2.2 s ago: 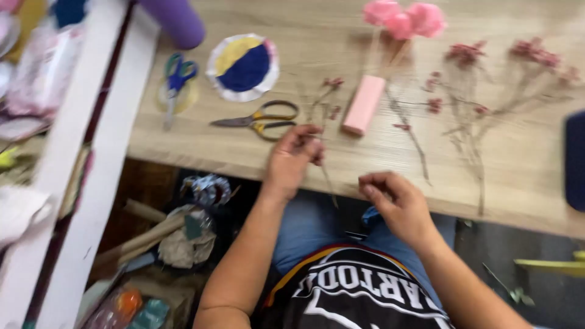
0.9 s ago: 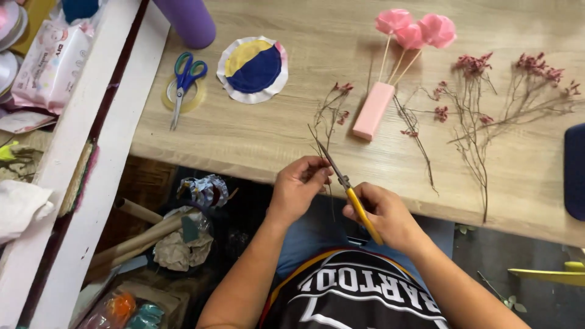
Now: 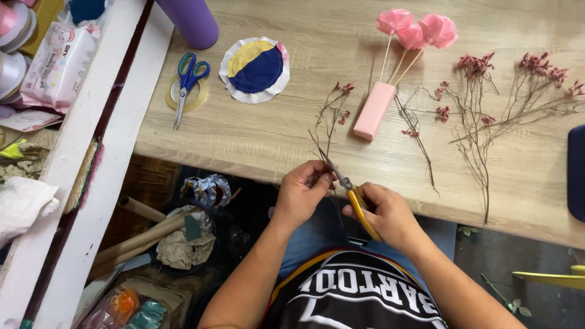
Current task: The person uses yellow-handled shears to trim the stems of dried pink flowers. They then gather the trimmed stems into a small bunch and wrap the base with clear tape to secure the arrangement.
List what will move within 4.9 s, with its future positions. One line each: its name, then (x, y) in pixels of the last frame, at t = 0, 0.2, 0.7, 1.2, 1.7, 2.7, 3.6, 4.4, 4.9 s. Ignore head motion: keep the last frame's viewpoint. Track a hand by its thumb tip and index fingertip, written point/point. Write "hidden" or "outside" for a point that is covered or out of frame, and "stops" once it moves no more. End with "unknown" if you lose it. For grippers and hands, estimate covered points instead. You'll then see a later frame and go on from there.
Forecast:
yellow-handled shears: (351, 192) (351, 192) (351, 195) (356, 193) (356, 193) (365, 201) (367, 206) (369, 206) (377, 211)
left hand: (334, 174)/(334, 172) (333, 175)/(333, 173) (334, 176)/(333, 173) (336, 175)/(337, 172) (336, 176)/(336, 172) (333, 174)/(334, 169) (333, 175)/(338, 164) (334, 172)/(338, 163) (326, 165)/(332, 157)
right hand: (346, 210)/(360, 205) (346, 211)/(360, 205) (346, 214)/(360, 206) (351, 213)/(365, 202) (350, 212)/(366, 202) (362, 220)/(369, 219) (362, 225)/(369, 228) (364, 225)/(373, 229) (371, 227)/(379, 226)

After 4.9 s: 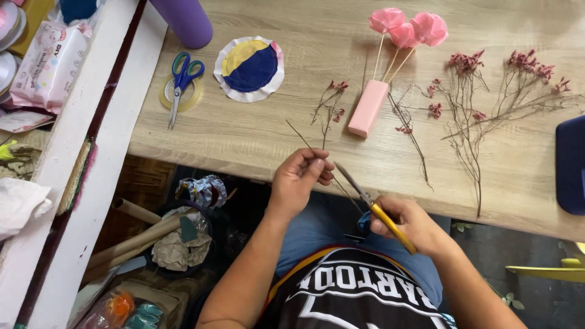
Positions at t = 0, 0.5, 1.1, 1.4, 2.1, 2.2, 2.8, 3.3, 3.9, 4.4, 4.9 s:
yellow-handled shears: (372, 206) (370, 187) (372, 205) (372, 206) (369, 206) (369, 206) (373, 204) (375, 217) (371, 214) (372, 214) (381, 227)
left hand: (321, 161)/(327, 154) (321, 160)/(328, 154) (300, 137)/(308, 132) (307, 137)/(315, 134) (305, 139)/(313, 134) (304, 139)/(312, 134) (296, 137)/(303, 132) (293, 134)/(299, 130) (296, 137)/(304, 134) (298, 136)/(304, 132) (289, 132)/(295, 126)
right hand: (366, 222)/(374, 221) (356, 206)/(359, 200) (365, 225)/(378, 214) (362, 224)/(383, 215) (360, 226)/(381, 218) (358, 227)/(380, 217) (363, 228)/(376, 222) (372, 238)/(376, 241) (365, 237)/(375, 238) (364, 237)/(374, 237) (378, 250)/(387, 243)

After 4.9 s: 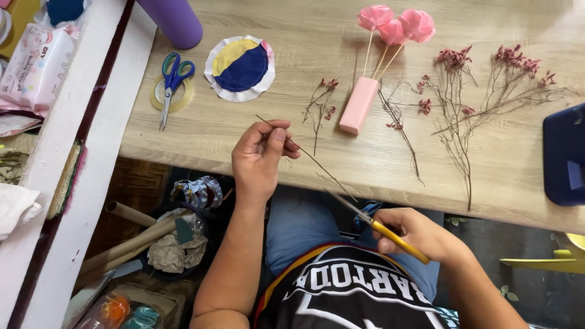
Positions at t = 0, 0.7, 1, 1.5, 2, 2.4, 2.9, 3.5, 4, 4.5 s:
yellow-handled shears: (375, 223) (385, 215) (382, 216) (380, 216) (380, 214) (387, 217) (385, 220) (385, 218) (386, 220) (392, 185)
thin dried stem: (309, 155) (308, 153) (308, 153) (306, 154) (301, 152) (293, 146) (287, 145) (290, 147) (291, 144) (336, 158)
left hand: (280, 130)/(287, 124) (273, 127)/(280, 122) (273, 127)/(280, 121) (272, 127)/(278, 121) (267, 129)/(274, 122) (254, 124)/(260, 117) (246, 126)/(251, 117) (252, 127)/(258, 120) (252, 124)/(258, 117) (309, 139)/(315, 134)
right hand: (372, 247)/(381, 239) (382, 240)/(393, 235) (379, 241)/(392, 236) (375, 242)/(390, 236) (376, 241)/(389, 233) (382, 239)/(391, 234) (382, 245)/(391, 241) (381, 244)/(391, 239) (386, 245)/(401, 234) (367, 201)/(371, 197)

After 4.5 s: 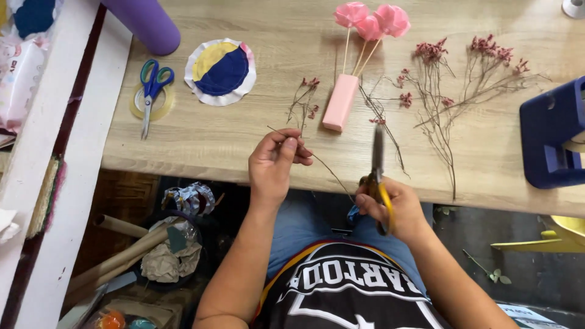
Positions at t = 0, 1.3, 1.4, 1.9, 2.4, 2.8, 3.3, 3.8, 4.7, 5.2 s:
yellow-handled shears: (378, 181) (423, 159) (414, 148) (421, 132) (415, 143) (400, 177) (377, 190) (380, 195) (380, 183) (379, 184)
thin dried stem: (316, 158) (281, 124) (280, 124) (278, 101) stops
dark branched dried stem: (385, 126) (385, 126) (385, 126) (403, 120) (394, 113) (366, 116) (361, 128) (359, 137) (355, 156) (357, 157)
left hand: (291, 140)/(297, 134) (278, 126)/(281, 118) (279, 122)/(282, 115) (269, 98)/(260, 79) (391, 137)/(390, 138) (367, 133)/(374, 122) (362, 148)/(368, 124) (360, 155)/(368, 128) (355, 173)/(357, 140) (361, 175)/(359, 142)
right hand: (354, 198)/(358, 194) (406, 175)/(416, 174) (406, 163)/(417, 160) (409, 152)/(412, 152) (379, 157)/(382, 160) (391, 192)/(382, 197) (367, 207)/(374, 212) (364, 212)/(380, 216) (366, 200)/(389, 199) (364, 200)/(385, 202)

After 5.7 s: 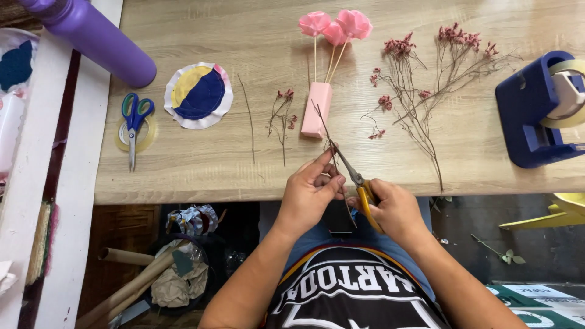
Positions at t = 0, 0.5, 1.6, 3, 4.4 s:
yellow-handled shears: (360, 186) (367, 187) (354, 188) (375, 182) (373, 186)
dark branched dried stem: (335, 164) (322, 179) (333, 178) (326, 161) (323, 170)
left hand: (341, 179)/(333, 147) (322, 193)/(324, 165) (338, 196)/(337, 169) (301, 174)/(302, 169) (306, 144)/(313, 137)
right hand: (348, 202)/(371, 201) (359, 207)/(367, 209) (343, 206)/(357, 217) (355, 198)/(359, 196) (362, 207)/(366, 200)

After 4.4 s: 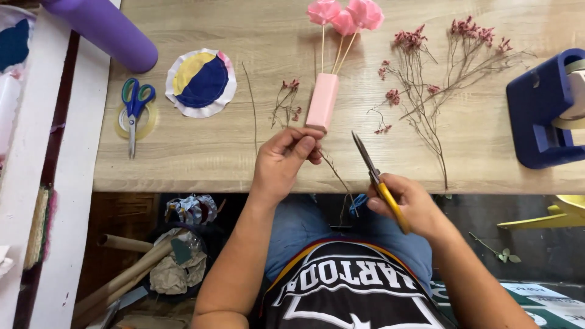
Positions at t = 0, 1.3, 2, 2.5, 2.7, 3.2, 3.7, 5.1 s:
yellow-handled shears: (378, 182) (369, 188) (366, 195) (359, 199) (347, 206) (350, 212) (353, 220) (343, 216)
dark branched dried stem: (329, 164) (328, 156) (322, 145) (324, 161) (308, 190) (288, 190) (287, 185) (282, 180)
left hand: (312, 137)/(319, 130) (319, 126)/(325, 121) (330, 169)/(332, 163) (329, 175)/(330, 175) (313, 189)/(314, 193) (268, 178)/(271, 171) (267, 172)/(271, 165) (261, 180)/(264, 175)
right hand: (366, 203)/(370, 196) (354, 212)/(358, 203) (353, 213)/(361, 213) (350, 216)/(366, 213) (343, 224)/(363, 218) (346, 235)/(353, 232) (349, 244)/(359, 242) (344, 233)/(349, 241)

